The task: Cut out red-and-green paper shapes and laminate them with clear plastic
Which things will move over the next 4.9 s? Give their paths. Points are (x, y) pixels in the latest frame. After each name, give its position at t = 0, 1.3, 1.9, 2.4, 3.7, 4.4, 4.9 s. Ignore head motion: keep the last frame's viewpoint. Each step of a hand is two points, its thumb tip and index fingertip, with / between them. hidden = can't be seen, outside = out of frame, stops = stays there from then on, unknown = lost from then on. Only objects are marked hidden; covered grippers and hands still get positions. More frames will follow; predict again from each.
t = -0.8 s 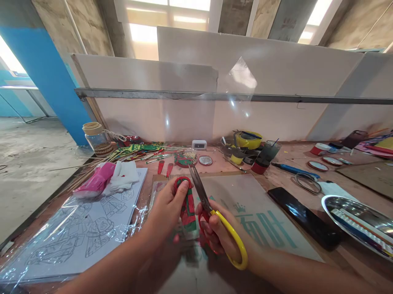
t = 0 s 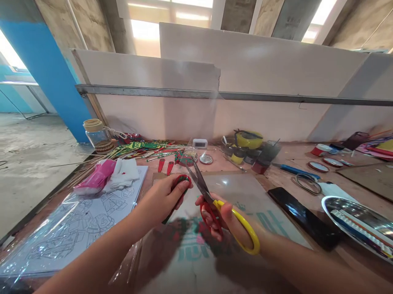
scissors with red and yellow handles: (211, 202) (207, 211) (209, 213) (217, 198) hidden (226, 187) (226, 187)
red-and-green paper shape with white back: (177, 198) (164, 211) (153, 220) hidden (174, 195) (187, 190) (196, 189)
large clear plastic sheet: (200, 159) (182, 178) (190, 207) (193, 203) hidden (230, 170) (230, 170)
left hand: (190, 180)/(186, 194) (189, 199)/(186, 214) (177, 212)/(174, 218) unknown
right hand: (228, 203)/(197, 206) (217, 213)/(196, 219) (205, 224)/(200, 224) (221, 203)/(211, 191) unknown

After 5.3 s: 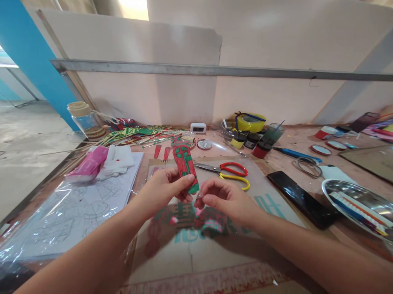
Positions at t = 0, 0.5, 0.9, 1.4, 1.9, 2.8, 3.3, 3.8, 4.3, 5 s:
red-and-green paper shape with white back: (185, 168) (202, 175) (204, 178) (203, 181) (197, 177) (192, 176) (193, 173) (190, 175) (193, 173) (186, 162)
left hand: (199, 177)/(192, 189) (201, 182)/(193, 178) (209, 208)/(205, 205) (205, 206)/(204, 213) (201, 203)/(203, 211) (190, 174)/(184, 180) (164, 147)/(164, 152) (163, 152)/(163, 152) (182, 176)/(184, 172) (175, 171)/(178, 173)
right hand: (200, 197)/(202, 198) (206, 196)/(205, 198) (207, 200)/(203, 202) (209, 205)/(206, 208) (204, 209)/(205, 201) (204, 194)/(199, 171) (202, 191)/(199, 178) (201, 190)/(197, 180) (200, 185)/(199, 176) (220, 163)/(208, 173)

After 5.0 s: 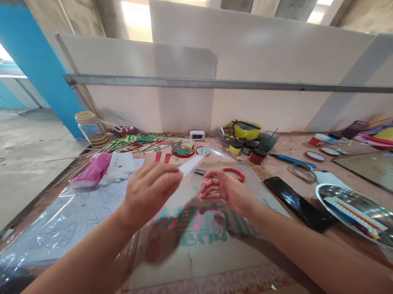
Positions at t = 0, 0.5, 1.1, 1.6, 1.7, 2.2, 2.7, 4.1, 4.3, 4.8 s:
red-and-green paper shape with white back: (187, 167) (204, 184) (203, 192) (197, 188) stops
left hand: (177, 176)/(180, 178) (204, 210)/(204, 201) (202, 206)/(206, 192) (196, 197)/(200, 194) (198, 199)/(202, 195) (203, 198)/(204, 203) (203, 200)/(204, 204) stops
right hand: (217, 169)/(207, 178) (203, 183)/(206, 189) (203, 185)/(201, 172) (200, 197)/(200, 194) (201, 197)/(204, 195) (200, 197)/(209, 194) stops

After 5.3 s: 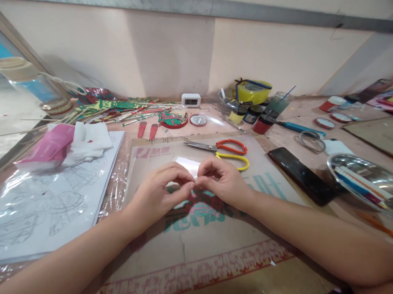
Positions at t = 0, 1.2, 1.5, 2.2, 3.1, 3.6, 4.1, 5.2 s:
right hand: (193, 180)/(201, 178) (191, 180)/(201, 179) (192, 180)/(202, 178) (193, 180)/(202, 179) (191, 181)/(201, 178) (193, 181)/(202, 179) (194, 181)/(201, 181) (191, 188)/(198, 181)

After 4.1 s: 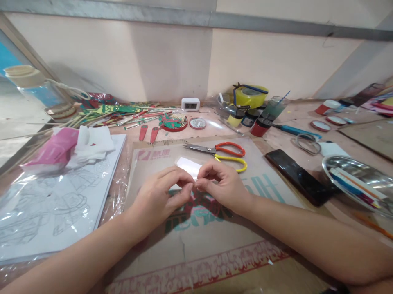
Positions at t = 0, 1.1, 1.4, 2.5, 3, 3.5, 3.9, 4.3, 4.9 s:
red-and-green paper shape with white back: (190, 167) (189, 169) (188, 167) (173, 160) (172, 157) (203, 152) (174, 142) (177, 153) (188, 166)
left hand: (189, 184)/(192, 188) (191, 186)/(192, 194) (188, 186)/(189, 191) (142, 152)/(142, 156) unknown
right hand: (193, 182)/(201, 182) (190, 189)/(198, 182) (189, 193)/(193, 175) (194, 169)/(192, 157) (196, 168)/(194, 156) (220, 159)/(208, 152) (211, 184)/(203, 165) (194, 175)/(194, 183) (200, 189)/(196, 194)

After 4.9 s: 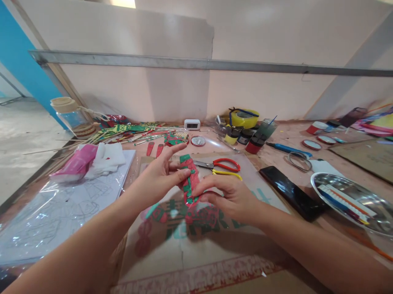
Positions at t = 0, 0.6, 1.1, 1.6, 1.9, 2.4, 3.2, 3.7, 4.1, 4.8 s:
red-and-green paper shape with white back: (189, 178) (199, 167) (200, 184) (206, 185) (205, 187) (192, 167) (186, 162) (188, 164) (193, 177) (202, 174)
left hand: (194, 169)/(188, 145) (205, 207)/(201, 207) (204, 218)/(210, 186) (202, 206)/(211, 192) (203, 209)/(211, 196) (196, 177)/(192, 146) (185, 165)/(173, 125) (190, 167)/(185, 139) (197, 174)/(194, 173) (201, 193)/(201, 200)
right hand: (198, 197)/(194, 201) (205, 202)/(199, 198) (224, 191)/(207, 183) (218, 208)/(212, 182) (214, 212)/(210, 184) (196, 199)/(201, 185) (199, 183)/(197, 189) (204, 178)/(203, 193) (200, 206)/(194, 196) (197, 194)/(199, 191)

